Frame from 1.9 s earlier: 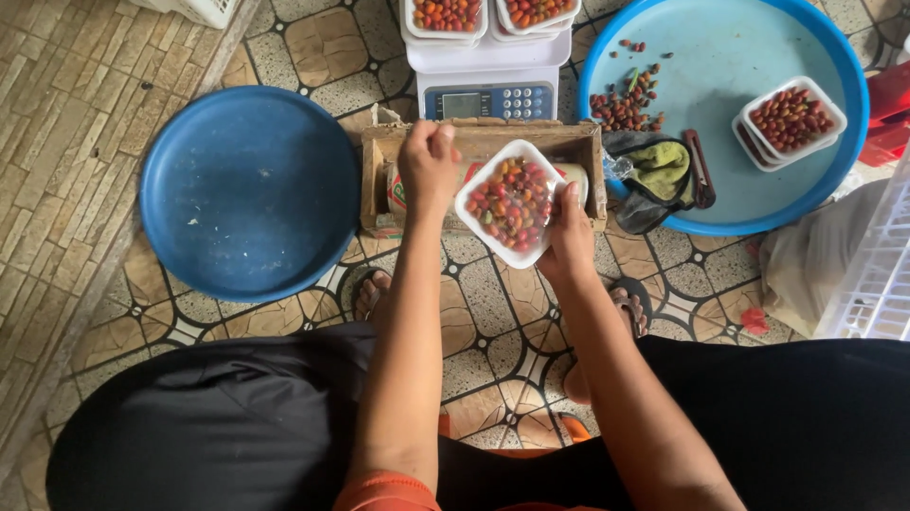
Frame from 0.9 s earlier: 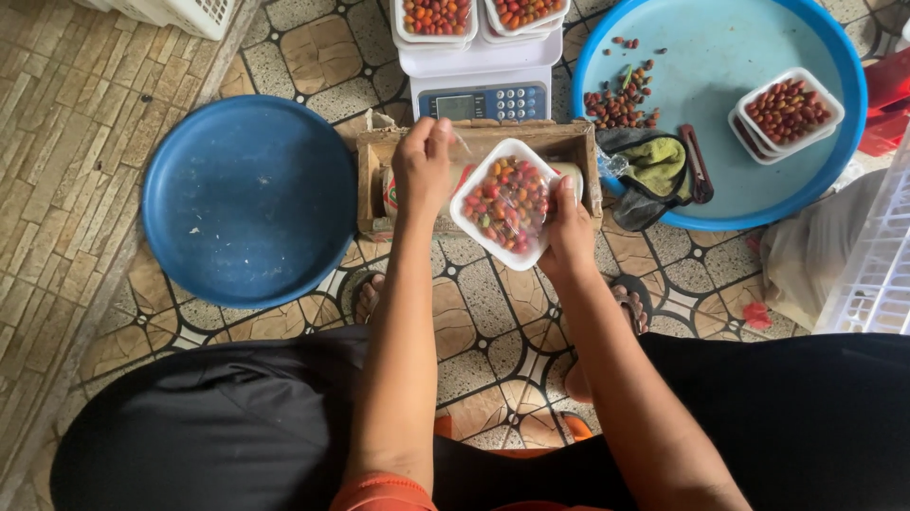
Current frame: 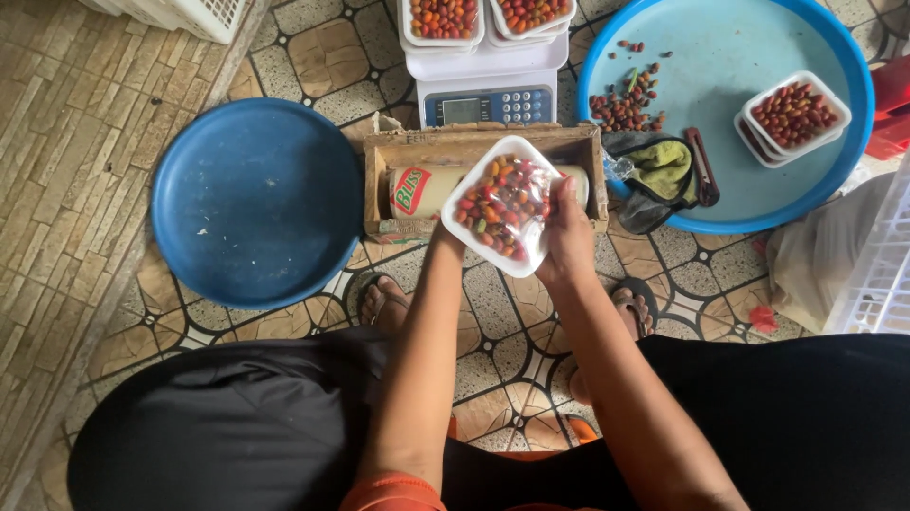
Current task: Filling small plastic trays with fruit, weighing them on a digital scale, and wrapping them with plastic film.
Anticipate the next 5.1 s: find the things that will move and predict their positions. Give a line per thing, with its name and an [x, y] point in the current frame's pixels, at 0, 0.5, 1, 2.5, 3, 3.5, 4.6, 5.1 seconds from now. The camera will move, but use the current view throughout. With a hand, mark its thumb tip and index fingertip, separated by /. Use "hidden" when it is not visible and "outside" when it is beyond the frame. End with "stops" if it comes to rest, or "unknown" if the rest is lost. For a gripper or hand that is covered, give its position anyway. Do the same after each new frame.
white foam tray of small red fruit: [503, 206] [509, 206] [509, 206] [520, 158] [532, 137] [441, 10] outside outside
roll of Bliss plastic cling film: [458, 189] [458, 189] [458, 189] [458, 189] [458, 189] [458, 189] [458, 189] [503, 201]
left hand: [492, 155]/[495, 179] [497, 168]/[504, 190] [499, 179]/[509, 199] [474, 156]/[487, 157] [501, 147]/[498, 149] [419, 35]/[405, 45] [440, 94]/[437, 96] [503, 188]/[501, 204]
right hand: [574, 174]/[543, 190] [572, 163]/[546, 197] [576, 168]/[554, 188] [590, 153]/[569, 158] [587, 157]/[576, 156] [579, 165]/[566, 158] [564, 149]/[551, 153] unknown

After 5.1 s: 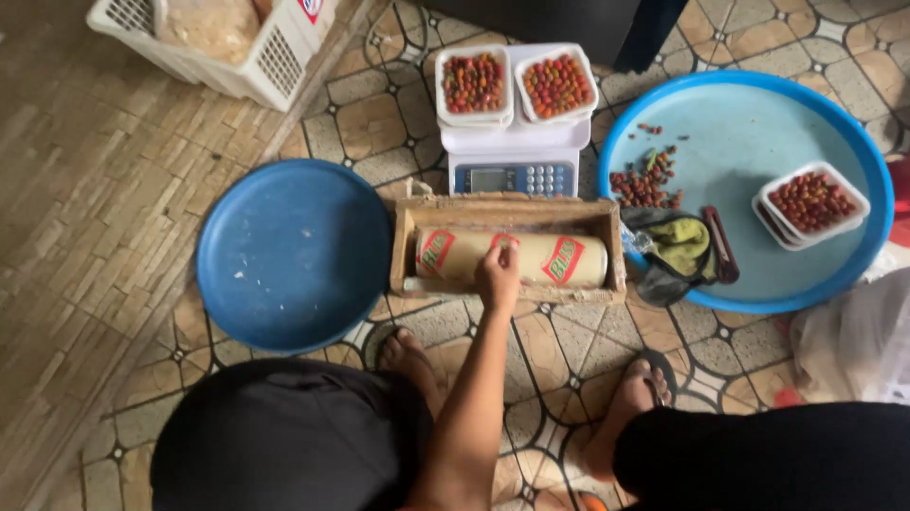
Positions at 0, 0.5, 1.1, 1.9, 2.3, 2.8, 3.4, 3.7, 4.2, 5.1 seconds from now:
white foam tray of small red fruit: [813, 200] [813, 200] [813, 200] [830, 161] [671, 140] [512, 234] [505, 246] [529, 256] [571, 253] [630, 243]
roll of Bliss plastic cling film: [512, 257] [511, 256] [539, 238] [557, 221] [544, 225] [489, 288] [489, 288] [489, 288] [489, 288] [505, 250]
left hand: [515, 242]/[513, 255] [497, 255]/[497, 249] [495, 259]/[492, 260] [495, 258]/[494, 259] [499, 256]/[496, 254] [451, 232]/[463, 235] [465, 244]/[469, 245] [486, 248]/[491, 251] [496, 253]/[494, 254] [408, 229]/[405, 233]

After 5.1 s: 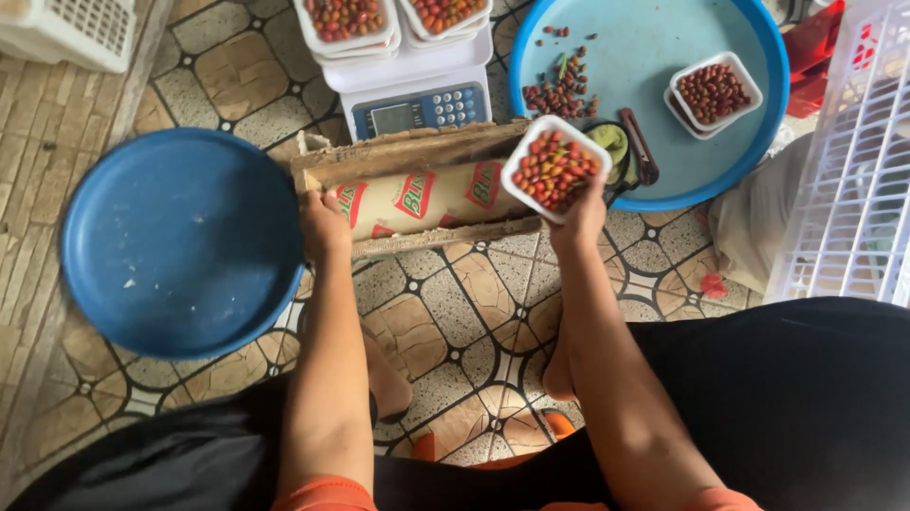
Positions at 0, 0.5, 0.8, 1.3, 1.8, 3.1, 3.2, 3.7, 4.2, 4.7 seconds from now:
white foam tray of small red fruit: [556, 169] [621, 157] [614, 169] [611, 159] [613, 175] stops
roll of Bliss plastic cling film: [424, 200] [434, 197] [440, 195] [433, 197] [427, 203] [396, 228] [396, 233] [398, 252] [387, 255] [348, 332]
left hand: [327, 195]/[326, 200] [322, 195]/[314, 207] [318, 195]/[328, 203] [502, 215]/[491, 183] [496, 183]/[493, 182] [451, 202]/[452, 203] [444, 208]/[441, 208] [416, 222]/[405, 219] [377, 228]/[372, 230] [330, 176]/[328, 181]
right hand: [606, 167]/[581, 170] [659, 158]/[648, 160] [645, 172]/[632, 180] [612, 159]/[628, 154] [527, 188]/[516, 160] [490, 186]/[489, 179] [492, 180]/[492, 174] [499, 166]/[498, 159] [500, 161]/[499, 153] [526, 153]/[515, 150]

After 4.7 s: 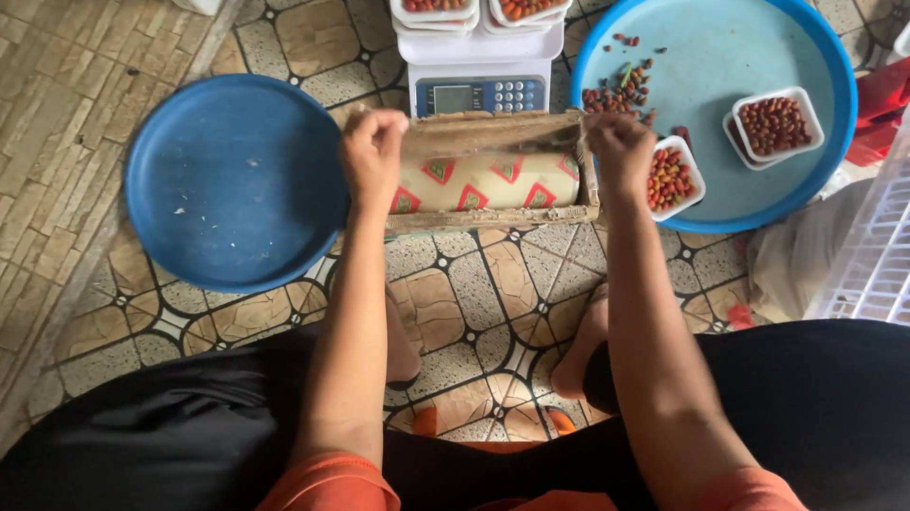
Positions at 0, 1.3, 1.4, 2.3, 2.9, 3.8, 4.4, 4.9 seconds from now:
white foam tray of small red fruit: [667, 177] [667, 177] [667, 177] [673, 166] [534, 224] [485, 203] [493, 195] [490, 187]
roll of Bliss plastic cling film: [481, 185] [486, 171] [488, 170] [496, 164] [493, 178] [471, 174] stops
left hand: [408, 119]/[405, 124] [540, 138]/[542, 142] [532, 136]/[537, 130] [538, 118]/[543, 120] [538, 95]/[538, 97] [525, 98]/[526, 96] [533, 127]/[541, 126] [534, 258]/[524, 270]
right hand: [596, 132]/[587, 127] [550, 122]/[542, 112] [603, 102]/[602, 89] [684, 198]/[695, 194] [574, 228]/[570, 211] [518, 210]/[511, 196] [528, 199]/[523, 186] [536, 184]/[512, 184]

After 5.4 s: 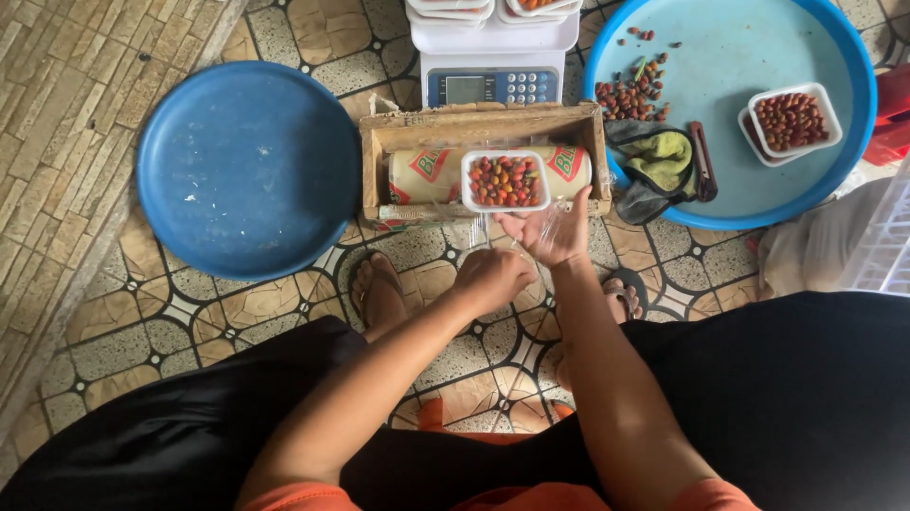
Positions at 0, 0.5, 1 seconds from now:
left hand: [530, 275]/[522, 285] [516, 252]/[516, 257] [510, 250]/[513, 256]
right hand: [596, 177]/[523, 166] [544, 170]/[535, 188] [539, 175]/[522, 181]

